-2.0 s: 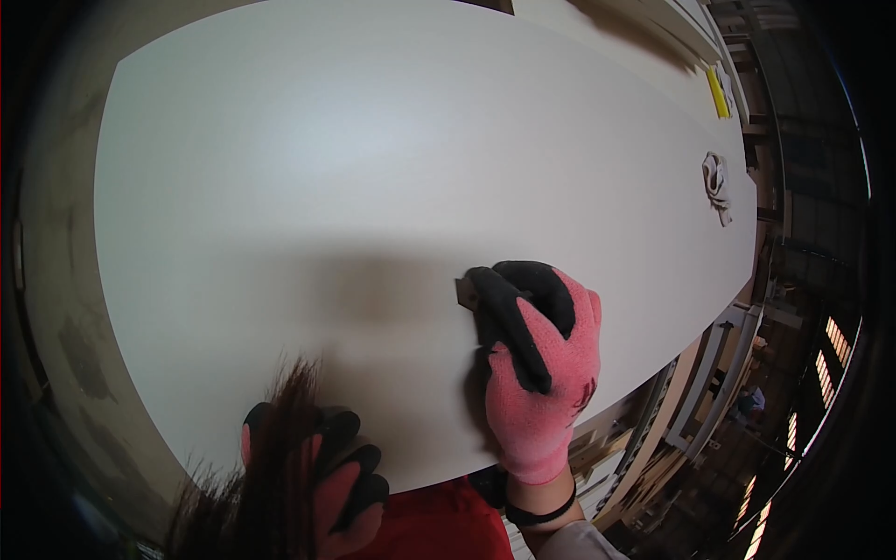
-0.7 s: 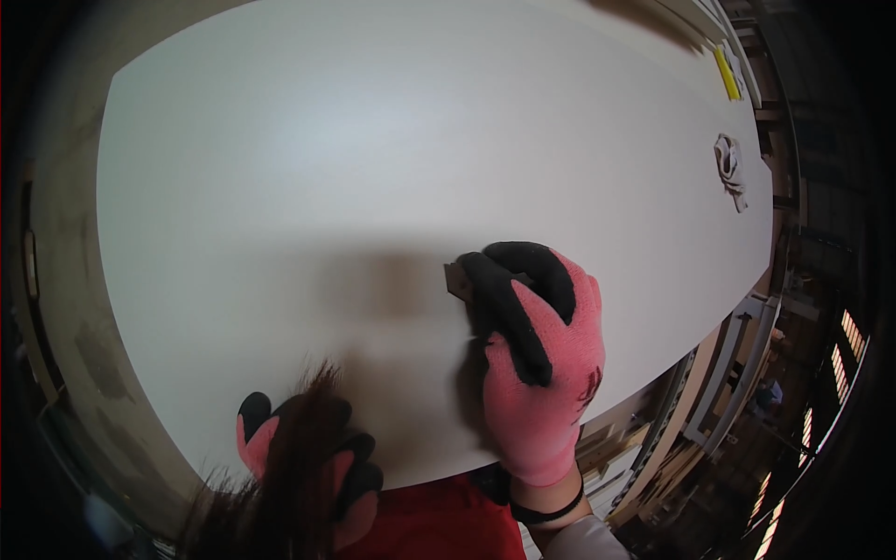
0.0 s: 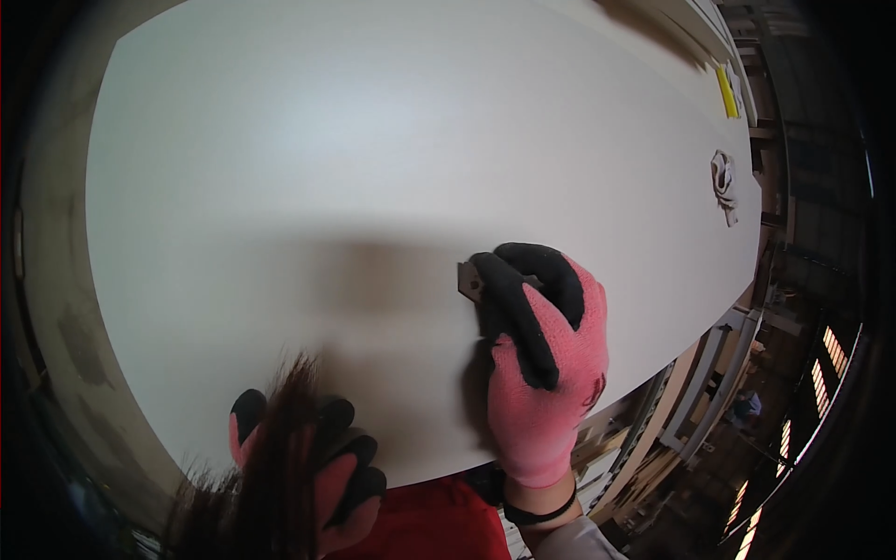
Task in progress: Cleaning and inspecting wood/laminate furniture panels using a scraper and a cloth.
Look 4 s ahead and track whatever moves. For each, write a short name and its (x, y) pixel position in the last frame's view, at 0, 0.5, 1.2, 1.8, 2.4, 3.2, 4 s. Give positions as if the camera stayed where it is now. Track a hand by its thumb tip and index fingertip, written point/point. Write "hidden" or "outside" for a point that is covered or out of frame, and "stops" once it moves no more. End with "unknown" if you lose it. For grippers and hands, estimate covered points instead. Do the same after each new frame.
small metal scraper blade: (469, 281) (482, 282) (495, 297) (455, 293) stops
left hand: (334, 488)/(329, 460) (340, 488)/(332, 457) (212, 367)/(230, 313) (159, 383)/(181, 319) (169, 371)/(202, 332) (156, 388)/(170, 337) (158, 393)/(166, 341)
right hand: (517, 338)/(493, 272) (519, 340)/(497, 276) (510, 355)/(530, 295) (450, 362)/(493, 293) stops

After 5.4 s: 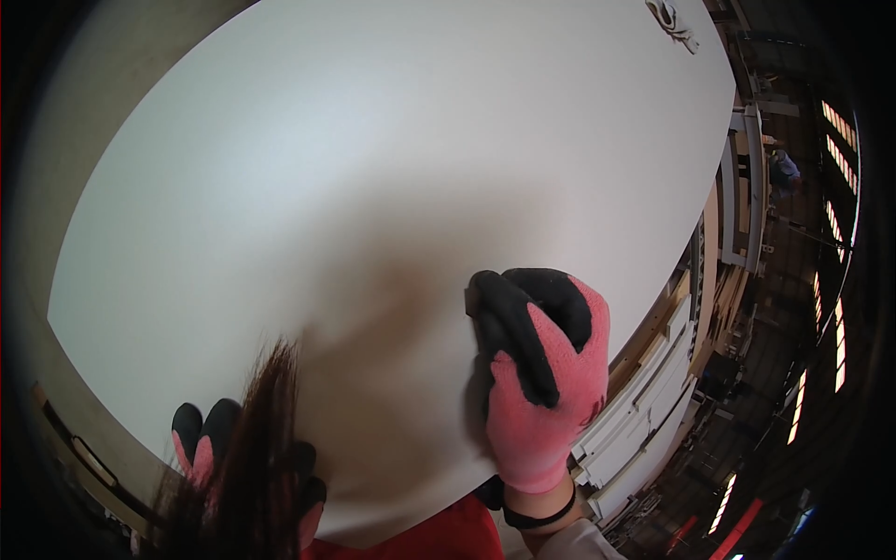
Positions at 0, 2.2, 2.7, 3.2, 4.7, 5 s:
left hand: (313, 516)/(298, 481) (295, 512)/(277, 471) (292, 512)/(275, 470) unknown

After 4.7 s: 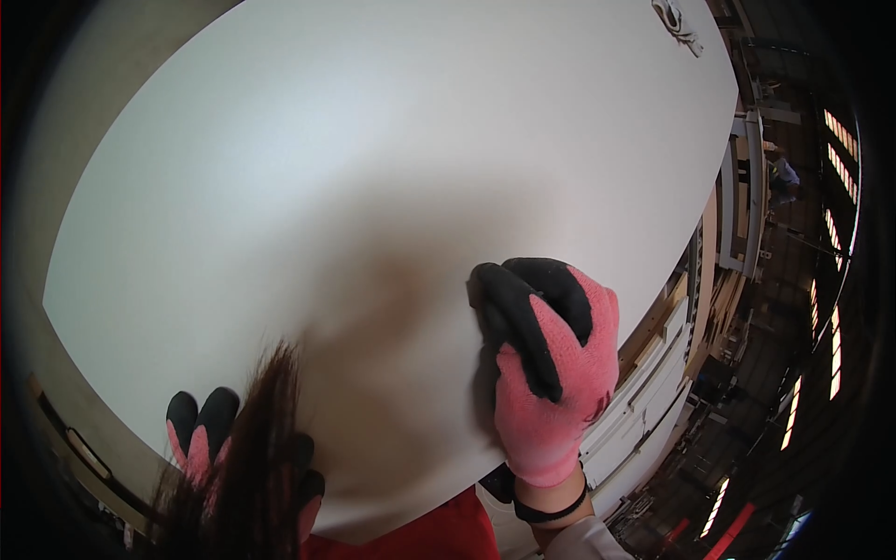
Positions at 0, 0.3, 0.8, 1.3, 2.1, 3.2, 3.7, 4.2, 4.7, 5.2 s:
small metal scraper blade: (473, 293) (469, 292) (471, 292) (472, 291) (475, 287) (474, 288) (470, 287) (475, 286) (515, 278) hidden
left hand: (293, 488)/(284, 448) (292, 486)/(286, 447) (290, 484)/(286, 443) (282, 488)/(281, 444) (275, 491)/(278, 453) (280, 497)/(276, 457) (283, 496)/(282, 452) (285, 497)/(277, 435) (270, 489)/(272, 442) (512, 545)/(519, 505)
right hand: (504, 350)/(500, 286) (502, 350)/(493, 280) (502, 351)/(492, 283) (499, 347)/(492, 279) (497, 345)/(495, 279) (497, 349)/(499, 286) (497, 347)/(497, 287) (495, 349)/(499, 292) (539, 338)/(561, 284) (691, 360)/(678, 330)

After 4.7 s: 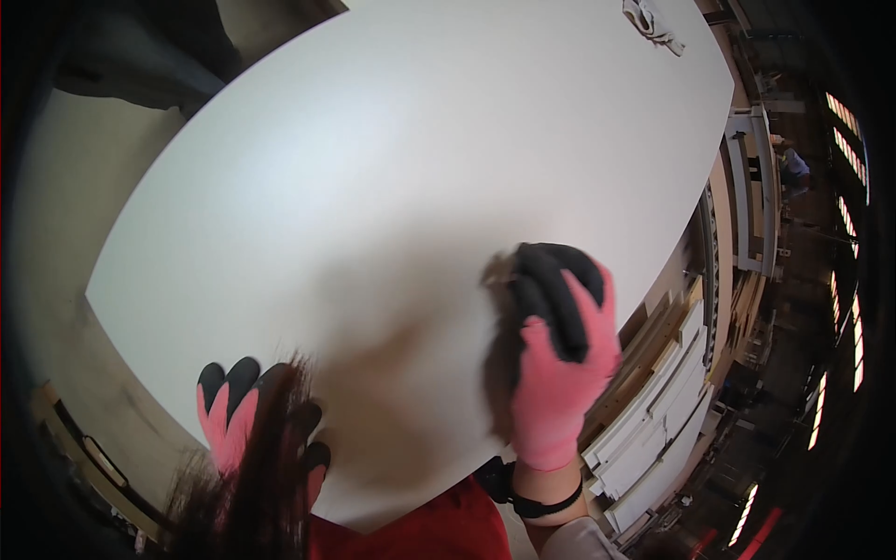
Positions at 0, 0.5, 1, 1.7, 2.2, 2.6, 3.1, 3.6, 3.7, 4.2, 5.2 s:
small metal scraper blade: (501, 270) hidden hidden (698, 431) hidden hidden hidden hidden hidden hidden hidden
white touch-up marker pen: hidden hidden hidden outside outside outside outside outside hidden (795, 113) (672, 535)
left hand: (287, 465)/(293, 416) (518, 538)/(526, 498) (573, 492)/(580, 451) (678, 443)/(665, 442) (730, 280)/(713, 273) (683, 98)/(662, 59) (625, 70)/(595, 38) (628, 69)/(598, 39) (626, 71)/(597, 39) (777, 188)/(838, 182) (650, 537)/(655, 554)
right hand: (527, 324)/(539, 272) (677, 341)/(664, 315) (653, 435)/(655, 352) (709, 435)/(744, 413) (715, 282)/(718, 251) (747, 107)/(736, 85) outside outside outside (810, 139)/(783, 91) (715, 493)/(695, 522)

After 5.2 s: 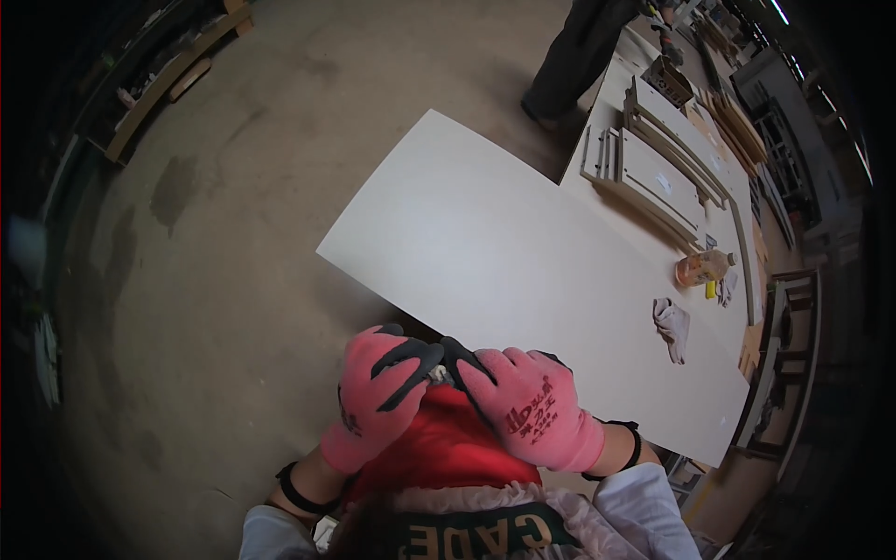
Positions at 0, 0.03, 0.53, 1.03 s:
white touch-up marker pen: (438, 374) (442, 369) (494, 310) (474, 259)
left hand: (418, 378)/(425, 358) (422, 374)/(428, 354) (485, 329)/(486, 299) (476, 276)/(477, 239)
right hand: (482, 392)/(466, 364) (484, 387)/(469, 360) (519, 328)/(508, 302) (533, 298)/(529, 259)

